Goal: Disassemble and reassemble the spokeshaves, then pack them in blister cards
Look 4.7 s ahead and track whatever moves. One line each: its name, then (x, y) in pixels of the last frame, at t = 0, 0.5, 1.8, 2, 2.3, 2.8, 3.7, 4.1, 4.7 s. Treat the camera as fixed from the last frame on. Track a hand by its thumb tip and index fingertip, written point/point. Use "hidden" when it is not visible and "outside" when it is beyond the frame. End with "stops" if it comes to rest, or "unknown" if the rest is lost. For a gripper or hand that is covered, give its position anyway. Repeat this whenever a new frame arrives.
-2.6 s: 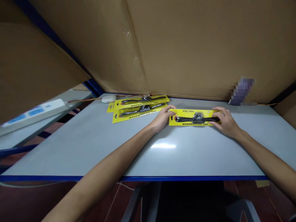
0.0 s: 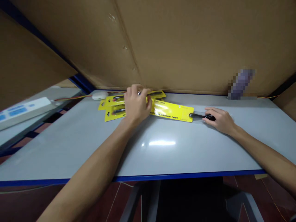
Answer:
yellow backing card: (166, 111) (156, 127) (149, 124) (148, 125) (142, 126) (142, 129) stops
black spokeshave: (210, 117) (208, 122) (208, 122) (208, 122) (208, 122) (208, 119) (207, 116) (206, 116) (204, 112)
clear plastic blister: (207, 117) (207, 121) (245, 112) (245, 113) (251, 114) stops
yellow backing card: (121, 100) (121, 100) (121, 100) (121, 100) (121, 100) (121, 100) (143, 97) (155, 93) (196, 127)
black spokeshave: (139, 94) (139, 94) (139, 94) (139, 94) (139, 94) (139, 94) (145, 95) (154, 91) (200, 125)
clear plastic blister: (139, 94) (139, 94) (139, 94) (139, 94) (139, 94) (139, 94) (145, 95) (155, 91) (202, 125)
left hand: (152, 98)/(152, 92) (183, 119)/(186, 117) (174, 114)/(174, 116) (173, 114)/(173, 115) (169, 112)/(169, 111) (146, 96)/(144, 89) (146, 101)/(145, 91) (151, 100)/(153, 86) (192, 123)/(199, 120)
right hand: (204, 118)/(204, 117) (202, 123)/(201, 122) (238, 111)/(236, 110) (241, 112)/(237, 112) (226, 108)/(221, 106) (209, 122)/(204, 115) (209, 120)/(208, 115) (209, 122)/(204, 121) (213, 117)/(208, 114)

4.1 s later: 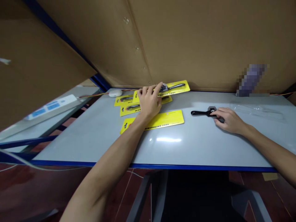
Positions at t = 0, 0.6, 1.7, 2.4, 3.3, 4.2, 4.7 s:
yellow backing card: (164, 91) (203, 122) (198, 118) (198, 118) (201, 119) (205, 114) (206, 115)
black spokeshave: (163, 88) (206, 121) (203, 116) (204, 118) (209, 118) (216, 117) (218, 118)
clear plastic blister: (164, 88) (208, 121) (204, 117) (207, 118) (209, 119) (214, 117) (215, 117)
left hand: (159, 97)/(162, 84) (198, 119)/(205, 117) (192, 113)/(190, 115) (183, 110)/(185, 109) (179, 108)/(181, 108) (182, 105)/(186, 107) (181, 104)/(184, 114)
right hand: (216, 119)/(210, 118) (220, 114)/(215, 111) (204, 129)/(201, 115) (205, 131)/(202, 114) (211, 130)/(205, 114) (214, 127)/(209, 104) (215, 127)/(210, 107)

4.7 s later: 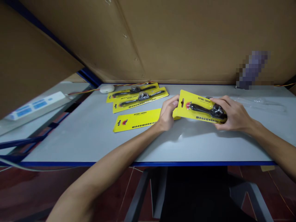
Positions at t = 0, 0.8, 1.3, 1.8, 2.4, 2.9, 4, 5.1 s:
yellow backing card: (203, 109) (207, 113) (199, 106) (181, 94) (133, 104) hidden (144, 121) (153, 120)
black spokeshave: (217, 112) (218, 115) (218, 108) (217, 109) (217, 113) (217, 113) (217, 114) (208, 108)
clear plastic blister: (213, 110) (214, 115) (214, 108) (214, 108) (239, 83) (253, 102) (265, 102) (265, 102)
left hand: (176, 98)/(180, 108) (186, 114)/(182, 119) (177, 98)/(171, 101) (148, 76)/(141, 83) (90, 64)/(95, 80) unknown
right hand: (214, 122)/(208, 100) (213, 122)/(206, 101) (211, 116)/(208, 99) (212, 114)/(208, 98) (240, 94)/(246, 79) (252, 105)/(248, 99) (227, 107)/(227, 107) (215, 110)/(214, 97)

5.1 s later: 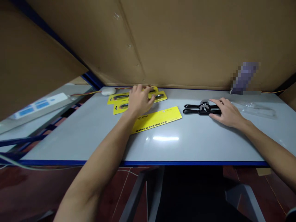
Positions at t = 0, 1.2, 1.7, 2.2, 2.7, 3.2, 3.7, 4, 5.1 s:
yellow backing card: (152, 120) (152, 120) (152, 120) (147, 121) (146, 121) (144, 122) (140, 121) stops
yellow backing card: (141, 102) (156, 88) (197, 130) (185, 128) (192, 130) (196, 123) (199, 119) stops
black spokeshave: (146, 99) (154, 88) (196, 129) (193, 128) (201, 128) (208, 124) (210, 119) stops
clear plastic blister: (144, 100) (155, 87) (198, 129) (190, 127) (199, 127) (206, 121) (208, 117) stops
left hand: (155, 96)/(153, 90) (160, 92)/(155, 83) (197, 126)/(193, 119) (170, 107)/(162, 116) (171, 107)/(172, 111) (174, 108)/(173, 113) (177, 110)/(178, 110) (176, 109)/(179, 108) (178, 110)/(180, 108)
right hand: (210, 113)/(210, 101) (212, 110)/(212, 108) (214, 111)/(210, 109) (198, 136)/(190, 122) (199, 136)/(194, 123) (202, 130)/(203, 121) (204, 124)/(207, 117) (206, 123)/(207, 116) (206, 122)/(207, 117)

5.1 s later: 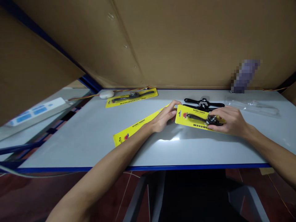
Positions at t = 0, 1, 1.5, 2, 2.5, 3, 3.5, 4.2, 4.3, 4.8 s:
yellow backing card: (201, 119) (202, 122) (201, 120) (181, 106) (161, 92) (176, 97) (177, 98) (176, 103) (176, 104) (168, 109)
clear plastic blister: (210, 120) (211, 124) (211, 122) (211, 116) (215, 106) (241, 95) (243, 100) (241, 98) (241, 99) (243, 94)
left hand: (178, 112)/(180, 109) (182, 122)/(184, 124) (181, 118)/(177, 121) (151, 95)/(147, 98) (123, 89)/(120, 95) (143, 93)/(142, 98) (174, 111)/(174, 100) stops
right hand: (207, 124)/(208, 119) (207, 130)/(202, 111) (208, 126)/(204, 111) (207, 121)/(207, 100) (214, 113)/(214, 97) (242, 97)/(244, 87) (248, 100)/(244, 96) (245, 94)/(244, 91) (241, 96)/(246, 90) (240, 98)/(246, 89)

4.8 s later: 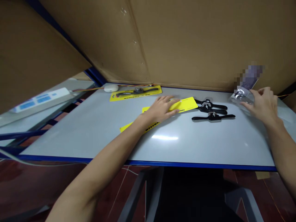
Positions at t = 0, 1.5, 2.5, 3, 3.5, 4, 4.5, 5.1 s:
yellow backing card: (171, 107) (159, 113) (150, 116) stops
black spokeshave: (214, 117) (214, 117) (214, 117) (214, 117) (214, 117) (213, 117) (208, 113) (206, 111)
clear plastic blister: (245, 98) (260, 109) (264, 112) stops
spokeshave in yellow blister pack: (137, 92) (137, 92) (137, 92) (137, 92) (137, 92) (139, 95) (140, 92) (199, 127)
left hand: (178, 109)/(179, 100) (182, 115)/(181, 103) (177, 117)/(182, 108) (176, 117)/(181, 109) (141, 96)/(136, 86) (148, 97)/(138, 90) (147, 93)/(140, 88) (203, 135)/(200, 120)
right hand: (242, 101)/(248, 93) (235, 104)/(240, 98) (233, 105)/(233, 102) (232, 105)/(234, 98) (232, 103)/(230, 94) (217, 117)/(214, 105) (212, 115)/(208, 104) (221, 104)/(216, 101)

